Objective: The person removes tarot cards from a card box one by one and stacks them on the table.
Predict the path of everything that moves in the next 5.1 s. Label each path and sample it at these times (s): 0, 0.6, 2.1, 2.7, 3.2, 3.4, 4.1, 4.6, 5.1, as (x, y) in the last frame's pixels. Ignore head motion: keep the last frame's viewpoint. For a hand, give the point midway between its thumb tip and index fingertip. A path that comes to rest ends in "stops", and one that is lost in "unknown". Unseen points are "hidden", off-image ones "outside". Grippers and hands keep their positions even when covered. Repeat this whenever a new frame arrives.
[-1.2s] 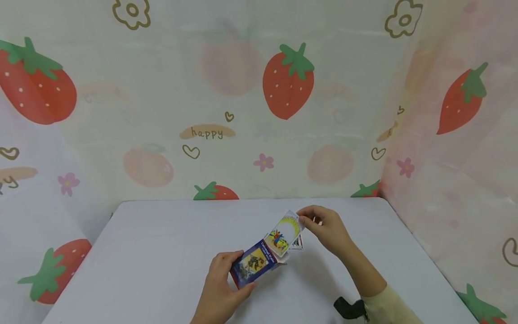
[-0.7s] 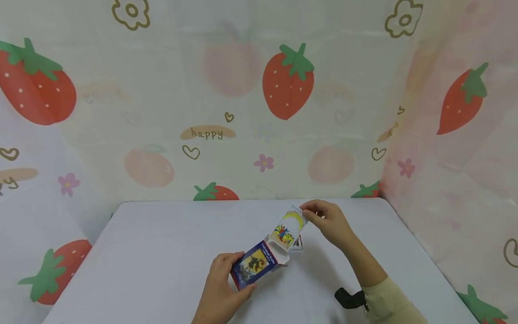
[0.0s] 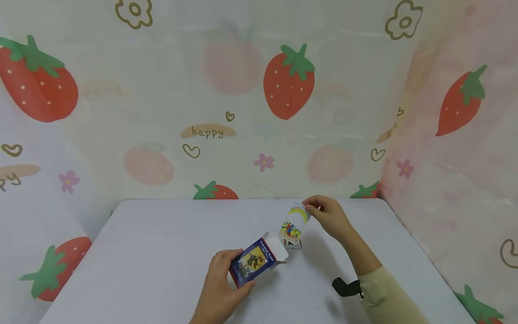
tarot card with yellow rainbow: (295, 223) (294, 227) (292, 235) stops
right hand: (298, 202) (296, 205) (289, 215) (287, 217) (287, 218) (288, 216) (286, 217) (288, 226) (283, 235)

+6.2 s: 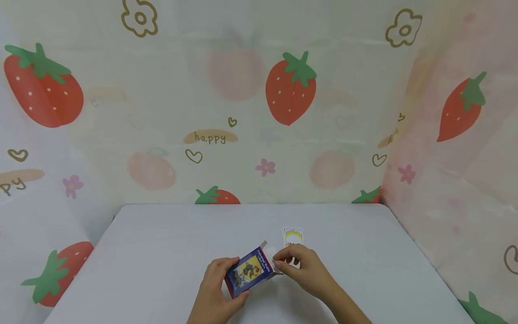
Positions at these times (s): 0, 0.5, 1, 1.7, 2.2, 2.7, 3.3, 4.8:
tarot card with blue figure and yellow coins: hidden hidden hidden hidden (272, 257) (273, 258) (275, 255) (281, 251)
right hand: (270, 254) (267, 257) (268, 259) (270, 259) (270, 256) (273, 251) (279, 245) (293, 234)

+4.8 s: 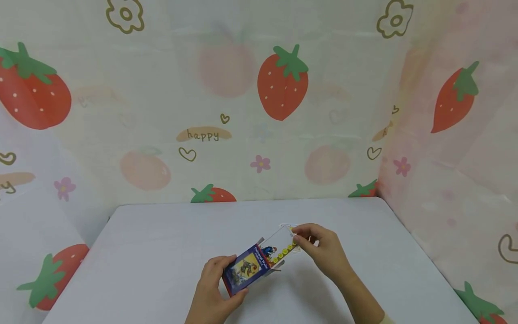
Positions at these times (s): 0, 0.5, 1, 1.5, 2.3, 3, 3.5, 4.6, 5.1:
tarot card with blue figure and yellow coins: (277, 248) (281, 246) (286, 243) (291, 237) (292, 231) (292, 229) (291, 229) (290, 233) (291, 234)
right hand: (288, 230) (292, 227) (297, 224) (300, 218) (295, 210) (292, 207) (289, 207) (287, 212) (287, 214)

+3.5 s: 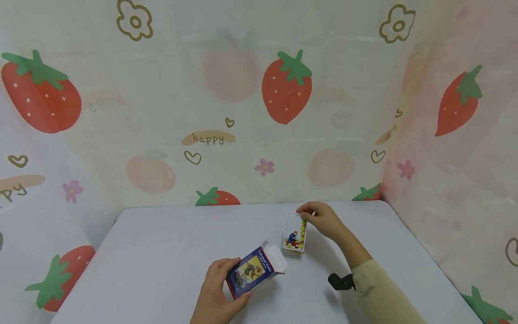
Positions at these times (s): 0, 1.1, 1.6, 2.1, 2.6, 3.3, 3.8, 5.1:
right hand: (293, 210) (291, 215) (291, 217) (290, 218) (290, 219) (289, 221) stops

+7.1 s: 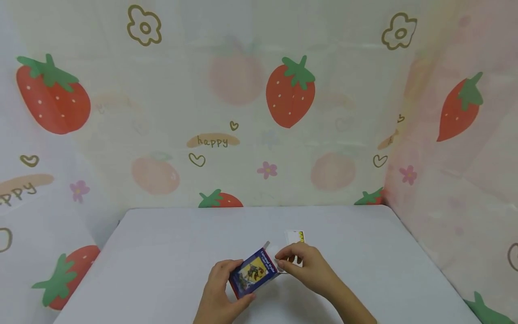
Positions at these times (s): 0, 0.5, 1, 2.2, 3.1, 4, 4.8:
tarot card with red-robed figure: hidden hidden hidden hidden (274, 257) (278, 256) (285, 253)
right hand: (273, 253) (270, 256) (268, 256) (270, 257) (275, 252) (283, 245) (293, 237)

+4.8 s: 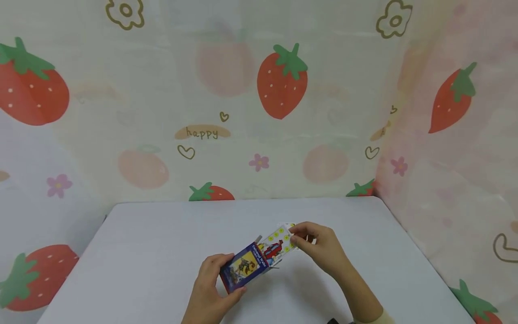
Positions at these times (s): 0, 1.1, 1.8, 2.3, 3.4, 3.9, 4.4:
tarot card with red-robed figure: (276, 247) (285, 232) (293, 222) (293, 222) (290, 228) (290, 231) (289, 233)
right hand: (285, 231) (294, 212) (297, 203) (294, 202) (289, 208) (286, 211) (285, 213)

